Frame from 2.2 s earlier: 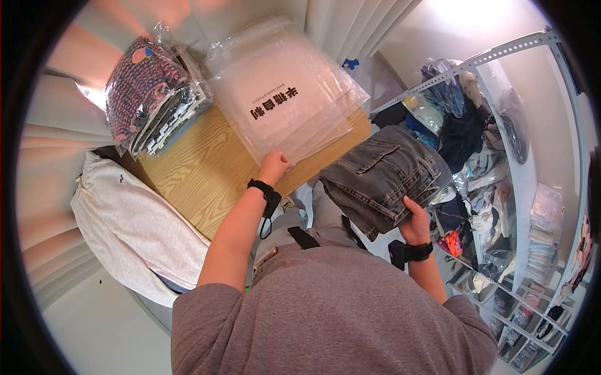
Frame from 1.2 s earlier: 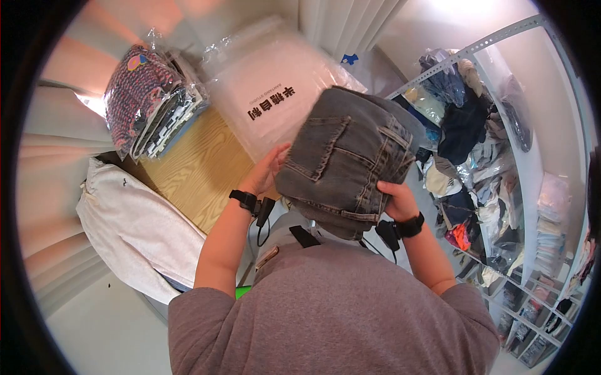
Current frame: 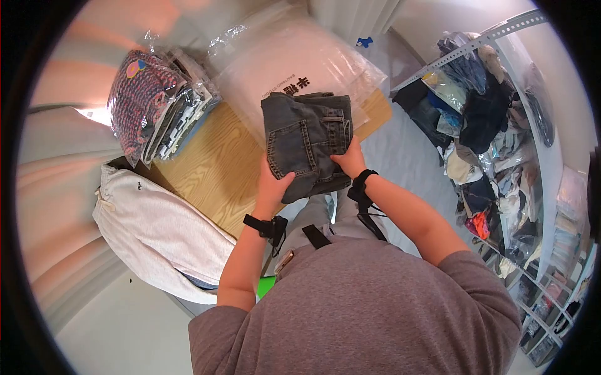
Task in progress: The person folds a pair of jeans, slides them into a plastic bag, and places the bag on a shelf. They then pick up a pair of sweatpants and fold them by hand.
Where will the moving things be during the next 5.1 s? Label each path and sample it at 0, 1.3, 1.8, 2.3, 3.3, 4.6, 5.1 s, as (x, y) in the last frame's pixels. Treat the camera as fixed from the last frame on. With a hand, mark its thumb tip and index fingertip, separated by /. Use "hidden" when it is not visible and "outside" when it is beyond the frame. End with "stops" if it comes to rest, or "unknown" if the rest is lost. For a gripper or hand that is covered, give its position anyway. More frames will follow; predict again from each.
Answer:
dark gray jeans: (307, 143) (332, 141) (401, 145) (382, 163) (350, 176) (336, 101) (304, 119)
clear plastic bag with black lettering: (289, 77) (289, 77) (286, 95) (287, 93) (286, 94) (326, 57) (289, 91)
left hand: (293, 173)/(272, 149) (342, 182)/(343, 168) (308, 170)/(305, 164) (299, 161)/(299, 159) (300, 152)/(310, 127) (288, 163)/(287, 134) (300, 191)/(294, 182)
right hand: (332, 155)/(346, 136) (340, 152)/(336, 145) (407, 163)/(413, 146) (392, 181)/(398, 159) (364, 184)/(361, 158) (356, 115)/(350, 96) (306, 128)/(322, 115)

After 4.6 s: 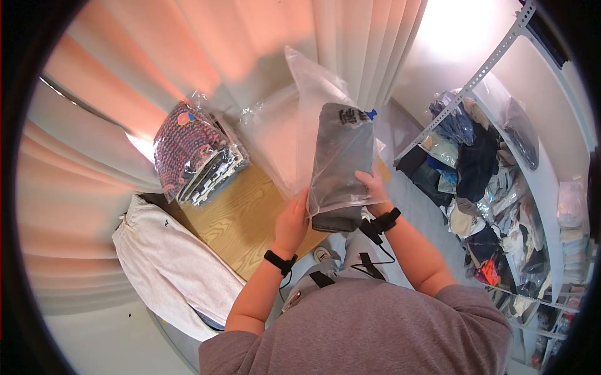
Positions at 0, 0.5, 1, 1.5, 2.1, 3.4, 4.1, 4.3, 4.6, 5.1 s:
dark gray jeans: (342, 164) (319, 181) (305, 189) (305, 192) (300, 183) (295, 174) (299, 177) (300, 177) (299, 183) (299, 183)
clear plastic bag with black lettering: (333, 131) (309, 157) (301, 169) (301, 180) (298, 180) (302, 187) (304, 189) stops
left hand: (306, 212)/(306, 188) (314, 243)/(309, 236) (300, 237)/(288, 216) (296, 250)/(289, 225) (300, 251)/(300, 227) (278, 213)/(282, 215) (285, 218)/(284, 223) (286, 216)/(284, 221) (276, 232)/(273, 229) (283, 241)/(290, 228)
right hand: (356, 174)/(352, 161) (320, 188)/(332, 178) (314, 190)/(324, 171) (289, 225)/(282, 209) (306, 212)/(287, 206) (339, 184)/(345, 184) (345, 208)/(347, 206) (342, 198)/(345, 193) (363, 207)/(363, 202) (356, 209)/(343, 205)

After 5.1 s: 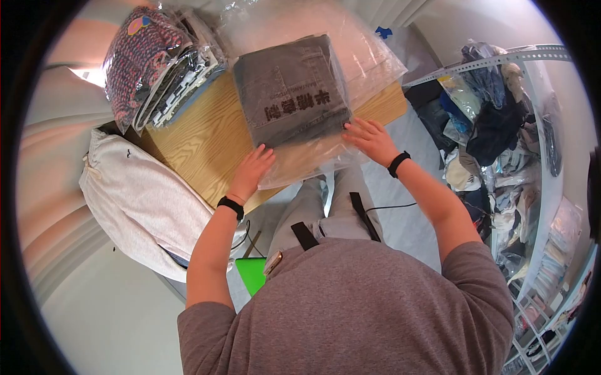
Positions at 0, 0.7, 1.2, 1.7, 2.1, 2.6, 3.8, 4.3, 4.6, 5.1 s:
clear plastic bag with black lettering: (296, 108) (294, 102) (290, 100) (289, 94) (287, 91) (286, 93) (285, 100) (292, 97) stops
left hand: (264, 170)/(273, 154) (248, 136)/(257, 149) (247, 141)/(249, 147) (290, 123)/(283, 98) (288, 119)/(282, 94) (289, 114)/(279, 84) (255, 127)/(254, 120) (348, 98)/(345, 94) (345, 96)/(341, 97) (246, 128)/(244, 130)
right hand: (361, 141)/(345, 133) (356, 116)/(356, 126) (309, 115)/(303, 98) (303, 111)/(293, 97) (302, 106)/(292, 93) (303, 104)/(293, 87) (320, 106)/(320, 97) (356, 97)/(353, 100) (355, 97)/(354, 98) (352, 92)/(351, 95)

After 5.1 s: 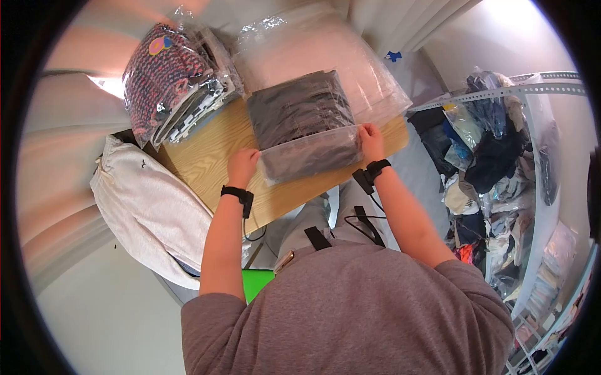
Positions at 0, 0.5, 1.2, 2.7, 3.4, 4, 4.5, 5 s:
dark gray jeans: (303, 125) (303, 125) (288, 153) (243, 182) (474, 204) (576, 185) (562, 170) (551, 167)
clear plastic bag with black lettering: (304, 128) (303, 130) (286, 165) (244, 187) (484, 205) (577, 186) (562, 170) (551, 167)
left hand: (259, 154)/(257, 155) (271, 172)/(262, 163) (233, 178)/(243, 173) (195, 208)/(188, 189) (471, 142)/(468, 136) (529, 123)/(523, 120) (499, 108)/(494, 108) (455, 103)/(451, 103)
right hand: (359, 126)/(358, 128) (357, 147)/(358, 152) (363, 135)/(360, 140) (301, 180)/(294, 147) (512, 237)/(517, 218) (578, 224)/(577, 214) (561, 190)/(553, 189) (548, 197)/(548, 192)

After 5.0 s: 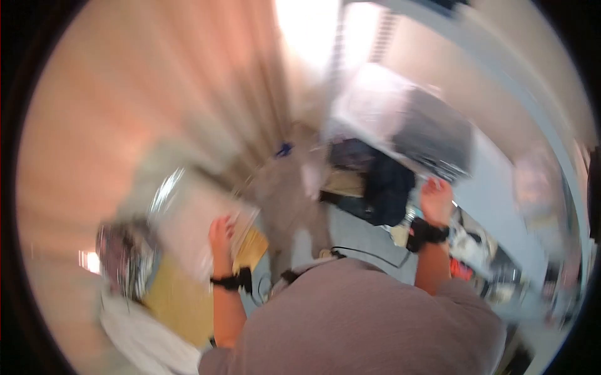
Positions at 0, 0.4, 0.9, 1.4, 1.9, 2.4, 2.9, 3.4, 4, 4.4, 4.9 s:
off-white sweatpants: (141, 337) (141, 337) (141, 337) (133, 357) (128, 356) (133, 350) (140, 341) (155, 372) outside (239, 350) (241, 343)
left hand: (222, 220)/(228, 218) (184, 294)/(186, 291) (161, 366)/(159, 367) (157, 366)/(155, 368) (155, 368)/(153, 367) (141, 350)/(131, 349) (129, 334)/(124, 339) (144, 359)/(140, 353) outside outside outside
right hand: (438, 180)/(437, 175) (275, 187)/(271, 183) (151, 308)/(149, 307) (147, 324)/(146, 324) (147, 328)/(145, 329) (148, 321)/(146, 321) (160, 304)/(159, 304) (190, 314)/(187, 312) (267, 374)/(251, 370) (260, 362)/(256, 357) (266, 357)/(264, 351)

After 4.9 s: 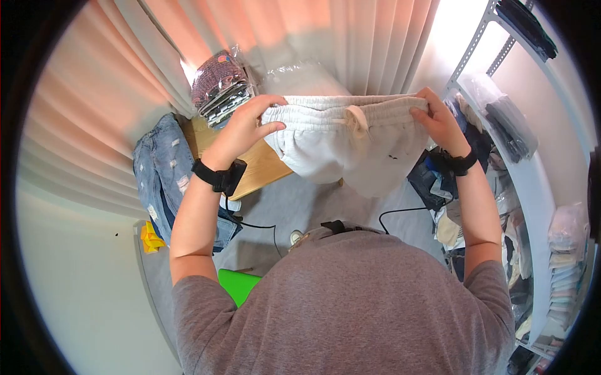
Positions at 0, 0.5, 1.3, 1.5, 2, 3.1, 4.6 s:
off-white sweatpants: (346, 145) (335, 158) (355, 135) (370, 132) (375, 164) (349, 129) (206, 157)
left hand: (283, 128)/(282, 106) (278, 106)/(276, 99) (327, 98)/(316, 94) (378, 133)/(368, 124) (377, 155)/(378, 124) (367, 109)/(369, 82) (120, 154)/(112, 144)
right hand: (413, 110)/(415, 105) (409, 110)/(409, 102) (389, 111)/(386, 107) (381, 121)/(374, 119) (382, 130)/(379, 123) (366, 172)/(363, 161) (349, 157)/(349, 155)

